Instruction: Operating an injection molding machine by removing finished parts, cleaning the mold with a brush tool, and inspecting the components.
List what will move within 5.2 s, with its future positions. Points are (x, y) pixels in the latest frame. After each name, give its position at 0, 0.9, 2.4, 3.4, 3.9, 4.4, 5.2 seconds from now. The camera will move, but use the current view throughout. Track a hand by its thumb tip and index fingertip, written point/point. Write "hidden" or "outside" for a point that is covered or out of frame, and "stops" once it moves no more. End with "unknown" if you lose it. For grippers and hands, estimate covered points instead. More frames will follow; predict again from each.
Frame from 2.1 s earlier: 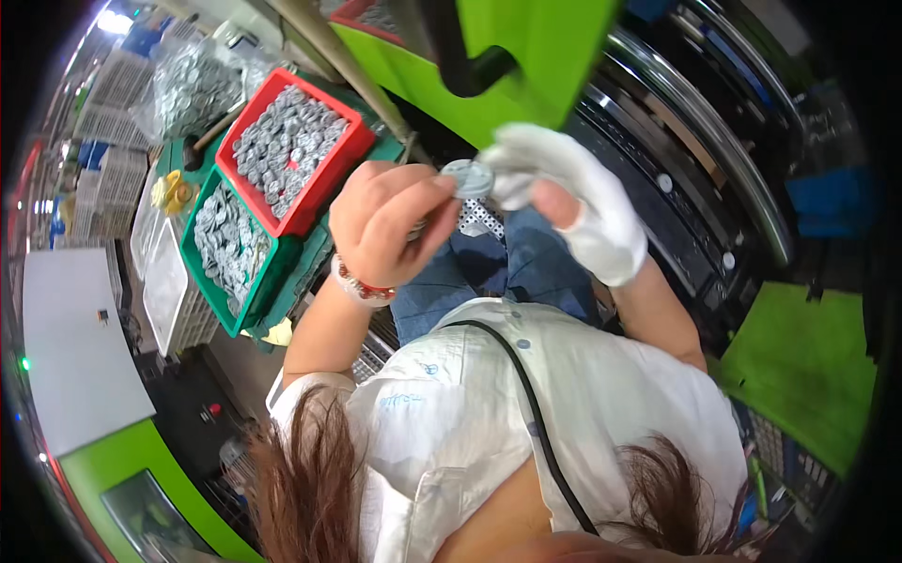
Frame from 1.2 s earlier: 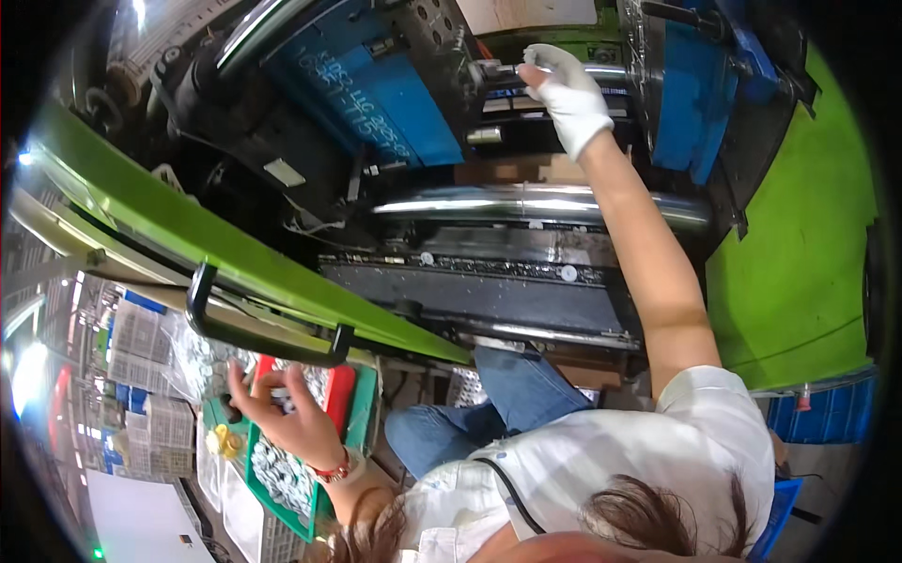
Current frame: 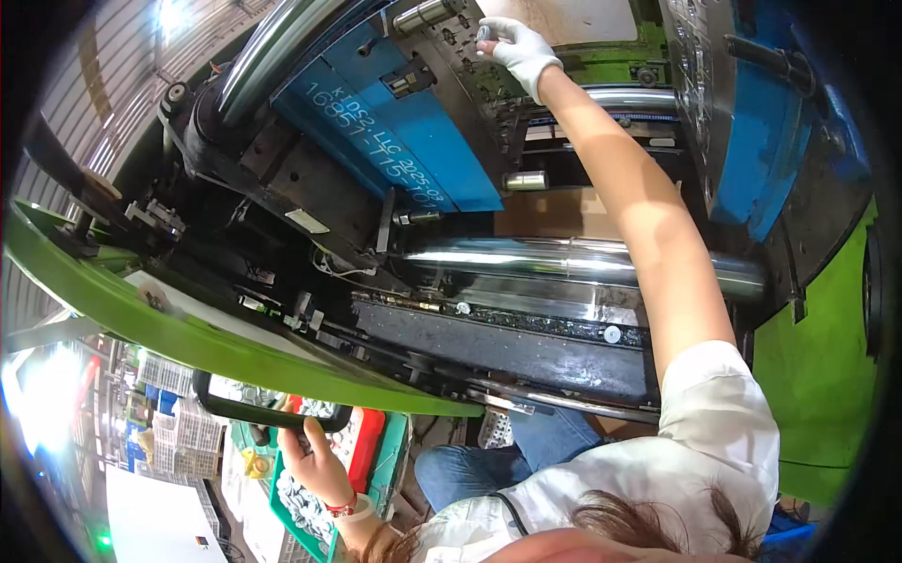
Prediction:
small gray plastic wheel: (483, 34) (461, 32) (457, 29) hidden hidden hidden hidden
small gray plastic wheel: hidden hidden hidden hidden (460, 365) (452, 362) (492, 60)
left hand: (307, 422)/(289, 407) (301, 418)/(287, 404) (311, 424)/(294, 411) (387, 372)/(427, 330) (388, 358)/(464, 339) (442, 363)/(467, 375) (461, 446)/(473, 449)
right hand: (478, 48)/(478, 26) (458, 48)/(457, 28) (459, 41)/(456, 24) (461, 426)/(439, 391) (477, 398)/(454, 346) (467, 383)/(440, 346) (486, 65)/(487, 53)

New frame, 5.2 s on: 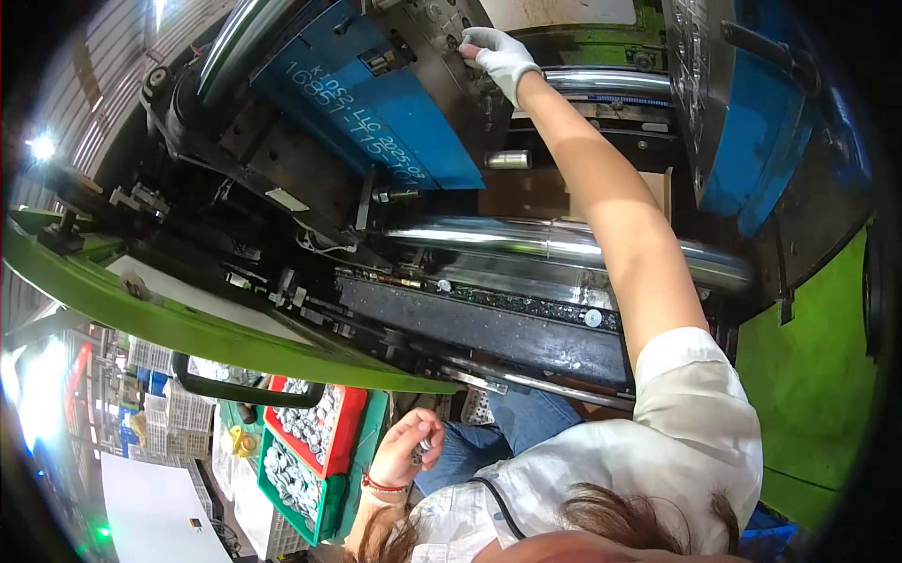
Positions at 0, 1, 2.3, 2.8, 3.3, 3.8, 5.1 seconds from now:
small gray plastic wheel: hidden hidden hidden (417, 313) (477, 88) (483, 72) (479, 75)
left hand: (423, 423)/(435, 426) (424, 417)/(433, 423) (413, 335)/(421, 301) (401, 323)/(426, 327) (420, 366)/(439, 368) (415, 411)/(426, 410) (432, 400)/(448, 403)
right hand: (460, 47)/(463, 34) (461, 51)/(463, 31) (441, 363)/(423, 340) (430, 330)/(405, 301) (475, 89)/(477, 72) (476, 72)/(480, 66) (490, 104)/(478, 74)

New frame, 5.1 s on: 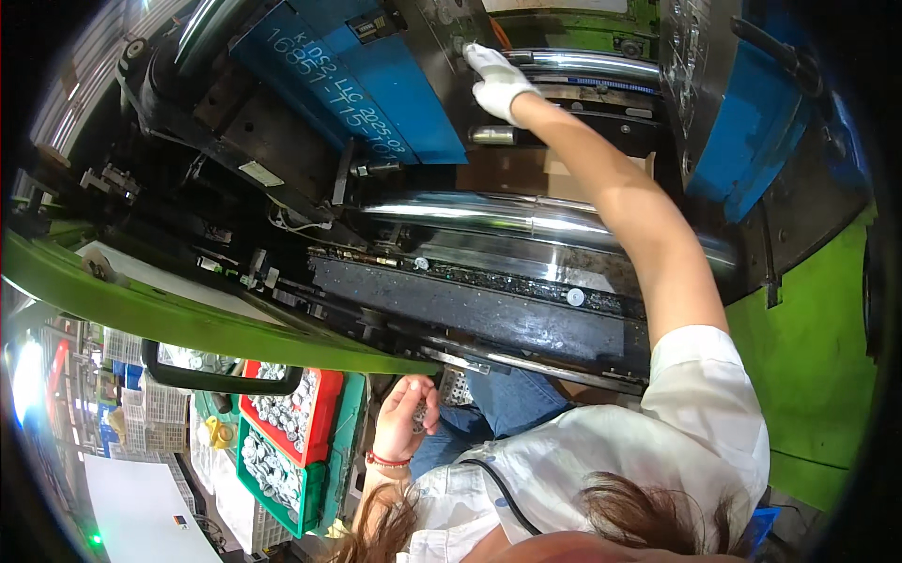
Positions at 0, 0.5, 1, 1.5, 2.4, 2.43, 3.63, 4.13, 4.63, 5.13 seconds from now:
small gray plastic wheel: hidden hidden (394, 304) (425, 101) (476, 25) (475, 25) hidden hidden hidden hidden
small gray plastic wheel: hidden hidden hidden hidden hidden hidden (387, 406) (370, 301) (382, 292) (376, 270)
left hand: (414, 382)/(431, 385) (367, 312)/(421, 301) (377, 309)/(409, 318) (366, 331)/(397, 345) (339, 368)/(352, 377) (338, 369)/(353, 377) (322, 372)/(368, 333) (325, 310)/(371, 277) (359, 301)/(383, 275) (389, 287)/(366, 286)
right hand: (476, 80)/(465, 50) (419, 363)/(414, 334) (402, 303)/(384, 284) (425, 108)/(421, 88) (477, 34)/(478, 17) (476, 33)/(478, 15) (388, 346)/(378, 323) (391, 319)/(365, 292) (400, 306)/(364, 283) (391, 289)/(372, 251)

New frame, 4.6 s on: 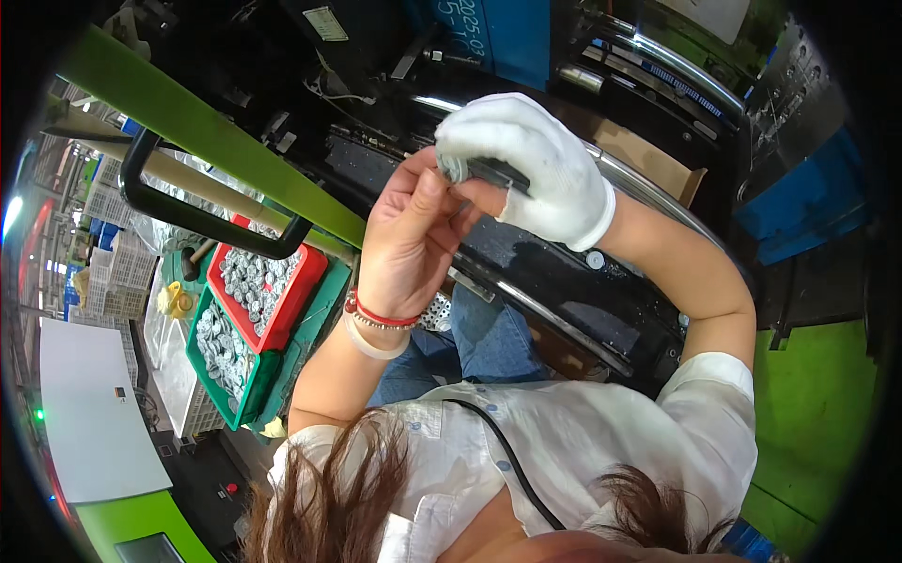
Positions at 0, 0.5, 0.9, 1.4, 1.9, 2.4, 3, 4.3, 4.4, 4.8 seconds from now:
small gray plastic wheel: (452, 165) (445, 143) (486, 85) outside outside outside hidden hidden hidden hidden
left hand: (419, 167)/(452, 151) (450, 167)/(431, 156) (418, 193)/(395, 177) (189, 183)/(158, 176) (183, 197)/(151, 189) (184, 208)/(146, 200) (191, 203)/(157, 188) (263, 302)/(262, 300) (269, 306)/(264, 303) (262, 298)/(260, 295)
right hand: (467, 188)/(447, 143) (458, 167)/(445, 123) (511, 86)/(480, 60) outside outside outside outside (682, 36)/(682, 24) (679, 40)/(675, 28) (612, 30)/(604, 18)

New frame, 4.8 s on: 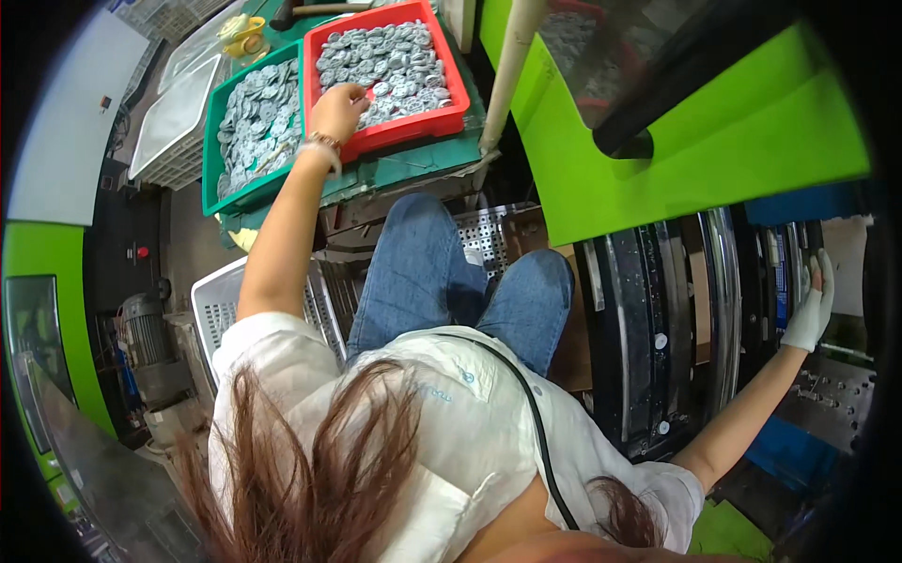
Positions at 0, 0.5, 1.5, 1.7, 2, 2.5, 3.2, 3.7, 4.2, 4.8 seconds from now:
small gray plastic wheel: (366, 96) (696, 284) (864, 299) (861, 245) (861, 206) (861, 197) hidden hidden hidden hidden
left hand: (369, 102)/(366, 98) (691, 277)/(695, 228) (714, 270)/(756, 286) (653, 0)/outside (628, 17)/outside (630, 8)/outside (618, 5)/outside (464, 61)/(450, 17) (292, 132)/(287, 120) (290, 118)/(289, 112)
right hand: (821, 267)/(822, 250) (683, 320)/(704, 252) (855, 303)/(864, 291) (856, 243)/(863, 245) unknown

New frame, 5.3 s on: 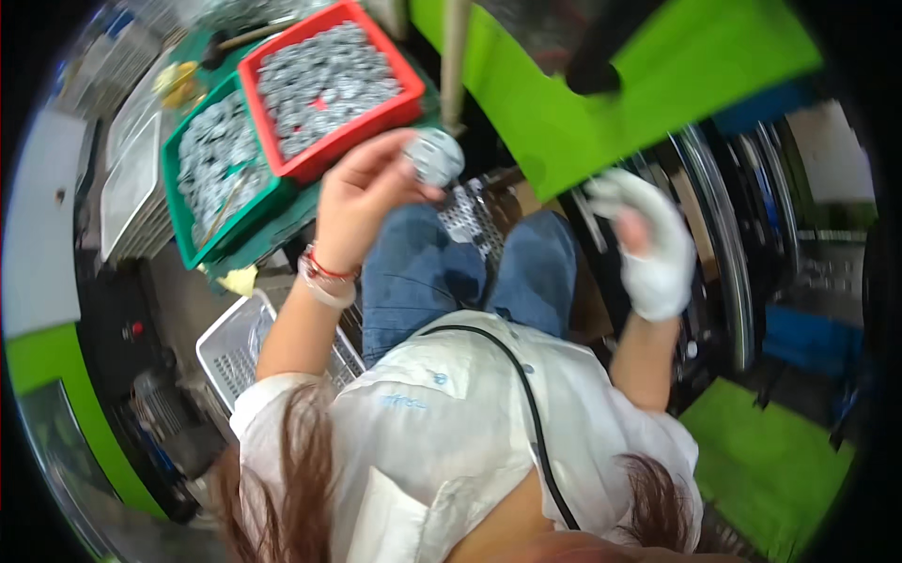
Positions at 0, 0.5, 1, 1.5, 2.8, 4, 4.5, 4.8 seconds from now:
flat gray disc with holes: (434, 156) (605, 188) (617, 203) (631, 207) (768, 116) hidden hidden hidden
flat gray disc with holes: hidden (548, 211) (561, 202) hidden hidden hidden (662, 213) (680, 202)
left hand: (390, 164)/(400, 134) (541, 175)/(566, 176) (605, 195)/(603, 202) (623, 198)/(620, 210) (538, 214)/(542, 209) (583, 217)/(585, 215) (686, 142)/(690, 172) (673, 140)/(682, 170)
right hand: (627, 211)/(619, 188) (631, 196)/(615, 187) (647, 220)/(621, 175) (641, 227)/(636, 183) (762, 116)/(772, 114) (774, 130)/(777, 118) (674, 221)/(680, 207) (690, 214)/(691, 207)

